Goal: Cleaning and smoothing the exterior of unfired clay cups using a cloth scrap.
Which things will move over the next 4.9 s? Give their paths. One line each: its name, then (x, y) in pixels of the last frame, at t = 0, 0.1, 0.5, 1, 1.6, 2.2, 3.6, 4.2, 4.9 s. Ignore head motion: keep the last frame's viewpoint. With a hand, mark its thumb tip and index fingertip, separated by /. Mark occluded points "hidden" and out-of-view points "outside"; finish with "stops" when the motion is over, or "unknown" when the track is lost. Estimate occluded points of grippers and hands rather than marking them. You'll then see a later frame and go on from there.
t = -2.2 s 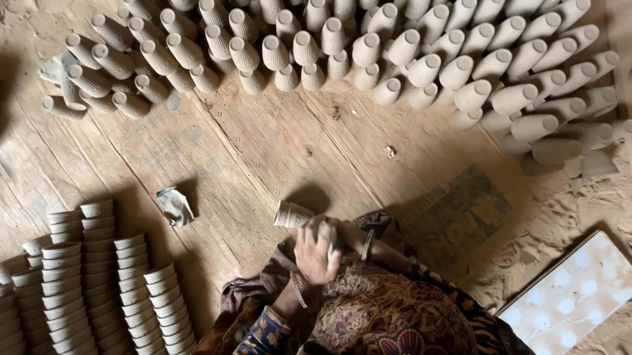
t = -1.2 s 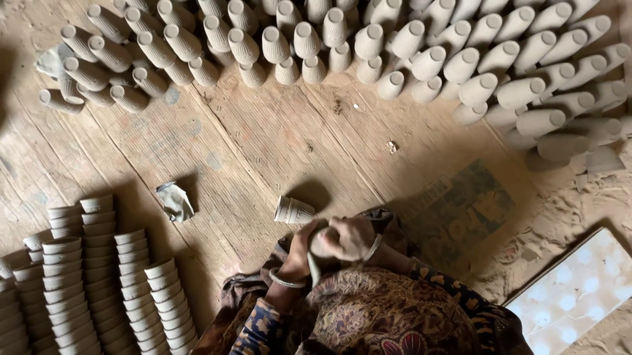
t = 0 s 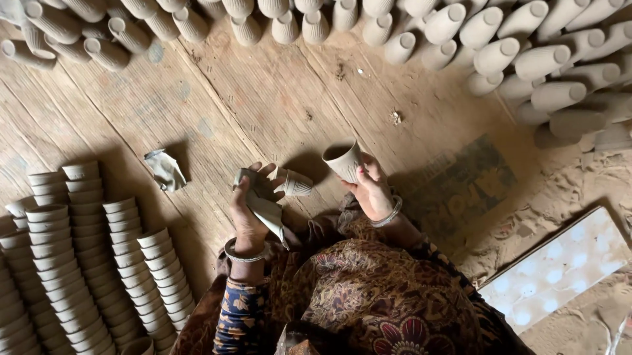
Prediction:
grey-green cloth scrap: (263, 202) (264, 204) (289, 218) (244, 204) (258, 215) (239, 199) (205, 138) (228, 151) (326, 185)
ribbed unfired clay cup: (344, 162) (341, 163) (331, 173) (234, 164) (273, 184) (274, 192) stops
left hand: (247, 178)/(261, 166) (246, 177)/(260, 163) (299, 206)/(306, 191) (239, 179)/(240, 168) (253, 184)/(266, 185) (228, 189)/(225, 172) (228, 180)/(221, 168) (238, 159)/(233, 155) (302, 214)/(305, 172)
right hand: (362, 168)/(356, 155) (360, 171)/(355, 156) (342, 189)/(348, 164) (349, 215)/(349, 206) (354, 209)/(353, 210) (357, 197)/(356, 197) (357, 193)/(356, 194) (367, 211)/(364, 212) (339, 165)/(339, 166)

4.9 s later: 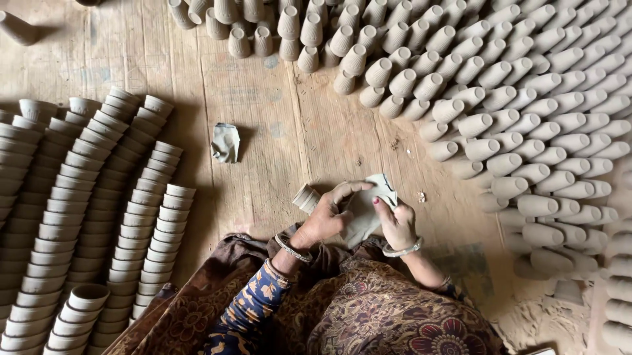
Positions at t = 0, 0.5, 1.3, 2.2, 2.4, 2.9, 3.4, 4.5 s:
grey-green cloth scrap: (367, 207) (371, 218) (375, 246) (377, 226) (371, 222) (401, 216) (363, 205) (362, 234)
ribbed unfired clay cup: (509, 187) (509, 187) (509, 187) (527, 201) (498, 207) (451, 214) (402, 221) (377, 217)
left hand: (346, 217)/(368, 186) (333, 184)/(338, 171) (367, 241)/(373, 241) (371, 220)/(378, 200) (368, 217)/(372, 196) (398, 255)/(419, 222) (356, 202)/(358, 181) (361, 204)/(374, 201)
right hand: (377, 200)/(374, 202) (392, 214)/(386, 216) (387, 233)/(395, 230) (507, 210)/(533, 200) (498, 224)/(501, 210) (407, 216)/(384, 213) (402, 222)/(386, 216) (371, 229)/(375, 221)

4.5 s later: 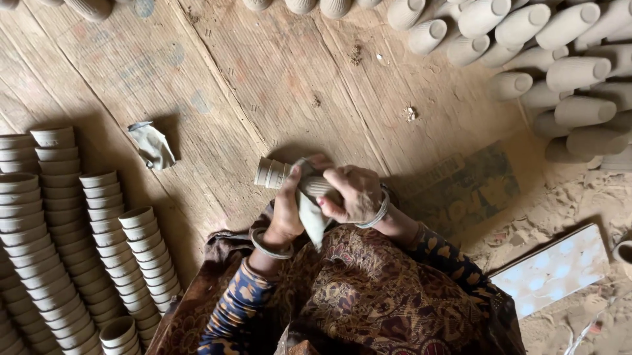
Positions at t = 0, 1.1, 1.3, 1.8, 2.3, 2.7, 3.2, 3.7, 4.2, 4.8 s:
grey-green cloth scrap: (311, 212) (298, 196) (263, 193) (273, 201) (226, 200) (228, 201) (240, 183) (72, 287) (51, 207) outside
ribbed unfired clay cup: (320, 187) (335, 179) (341, 159) (278, 157) (235, 175) (241, 176) (246, 163) (251, 150) stops
ribbed unfired clay cup: (510, 85) (510, 85) (510, 85) (510, 85) (510, 85) (496, 80) (396, 134) outside outside outside
left hand: (297, 179)/(316, 158) (277, 168)/(300, 159) (242, 173)/(268, 155) (274, 182)/(273, 167) (223, 172)/(233, 172) (227, 174)/(239, 176) (221, 162)/(226, 142) outside (24, 220)/outside outside/(22, 284)
right hand: (322, 199)/(328, 180) (343, 196)/(345, 169) (349, 183)/(362, 151) (339, 184)/(354, 153) (459, 107)/(496, 82) (471, 90)/(499, 68) (388, 129)/(399, 107) (99, 290)/outside (130, 298)/(28, 276) outside

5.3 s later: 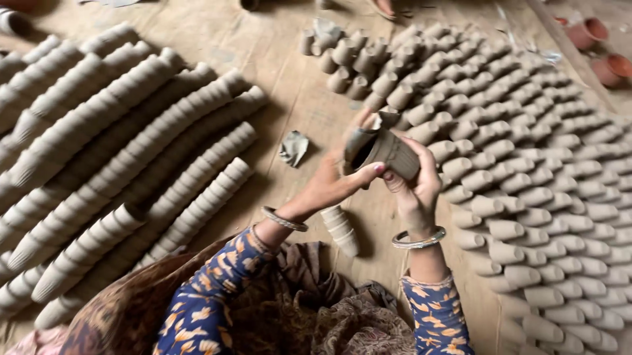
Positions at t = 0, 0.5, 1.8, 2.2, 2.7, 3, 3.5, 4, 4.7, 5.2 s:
grey-green cloth scrap: (360, 140) (357, 130) (392, 151) (394, 147) (380, 164) (366, 140) (404, 169) (365, 152) (372, 168) (362, 177)
ribbed unfired clay cup: (385, 156) (424, 169) (436, 150) (440, 150) (435, 151) (424, 149) (433, 170) (390, 185) (379, 196) (380, 198)
left hand: (382, 171)/(373, 112) (345, 154)/(354, 123) (398, 205)/(390, 142) (375, 193)/(387, 139) (369, 184)/(377, 129) (341, 134)/(350, 104) (365, 198)/(402, 169) (362, 167)/(365, 138) (365, 184)/(376, 153) (367, 179)/(384, 168)
right hand: (388, 169)/(405, 138) (427, 181)/(424, 152) (461, 166)/(429, 142) (467, 166)/(433, 145) (458, 161)/(421, 142) (450, 163)/(417, 143) (448, 163)/(426, 147) (379, 182)/(385, 168) (392, 182)/(379, 179) (394, 182)/(384, 191)

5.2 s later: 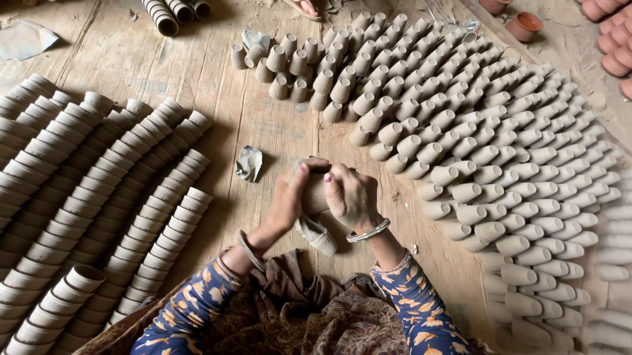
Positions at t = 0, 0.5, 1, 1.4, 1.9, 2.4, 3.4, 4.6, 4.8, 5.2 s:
grey-green cloth scrap: (302, 177) (306, 175) (303, 161) (296, 225) (318, 168) (303, 168) (311, 211) (288, 189) (282, 209) (278, 226)
ribbed unfired clay cup: (316, 192) (321, 183) (320, 181) (315, 196) (320, 187) (322, 179) (328, 196) (300, 178) (293, 201) (292, 219)
left hand: (306, 178)/(322, 164) (317, 196)/(321, 162) (309, 177)/(316, 152) (298, 162)/(321, 166) (314, 195)/(317, 164) (305, 179)/(313, 156) (313, 174)/(322, 158) (297, 174)/(298, 174) (289, 189)/(289, 193) (285, 208)/(286, 212)
right hand: (333, 176)/(330, 186) (334, 164)/(326, 181) (333, 174)/(331, 174) (328, 180)/(333, 184) (335, 164)/(332, 174) (334, 168)/(330, 175) (341, 169)/(341, 173) (347, 165)/(351, 163) (348, 163)/(352, 161) (356, 163)/(362, 159)

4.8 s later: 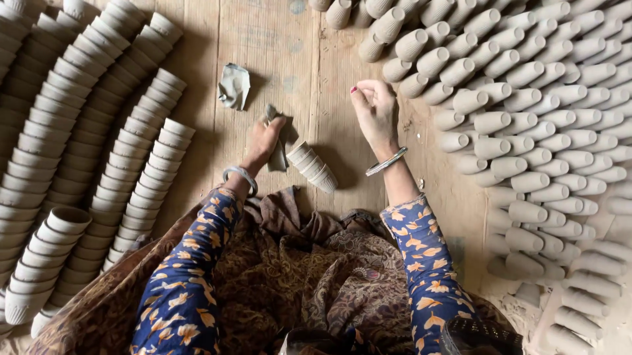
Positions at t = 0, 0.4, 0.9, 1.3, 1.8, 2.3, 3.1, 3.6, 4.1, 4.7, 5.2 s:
grey-green cloth scrap: (275, 143) (272, 159) (282, 156) (341, 191) (341, 196) (324, 195) (341, 228) (347, 218) (378, 236) (381, 226) (359, 217)
ribbed unfired clay cup: (287, 133) (288, 151) (277, 160) stops
ribbed unfired clay cup: (492, 147) (492, 147) (492, 147) (581, 171) (551, 165) (381, 187) (381, 212) (366, 212) (373, 218) (380, 225) (368, 216)
left hand: (281, 119)/(283, 123) (279, 139)/(280, 143) (291, 139)/(290, 138) (350, 177)/(348, 168) (348, 177)/(348, 166) (329, 161)/(342, 151) (352, 189)/(362, 167) (345, 183)/(347, 162) (383, 241)/(390, 205) (387, 242)/(380, 190) (364, 228)/(367, 196)
right hand: (355, 91)/(360, 87) (365, 91)/(373, 84) (517, 175)/(524, 180) (488, 178)/(512, 164) (466, 178)/(483, 164) (369, 206)/(380, 185) (364, 220)/(381, 191) (363, 211)/(362, 198) (363, 199)/(348, 202) (366, 192)/(350, 212) (363, 192)/(352, 203)

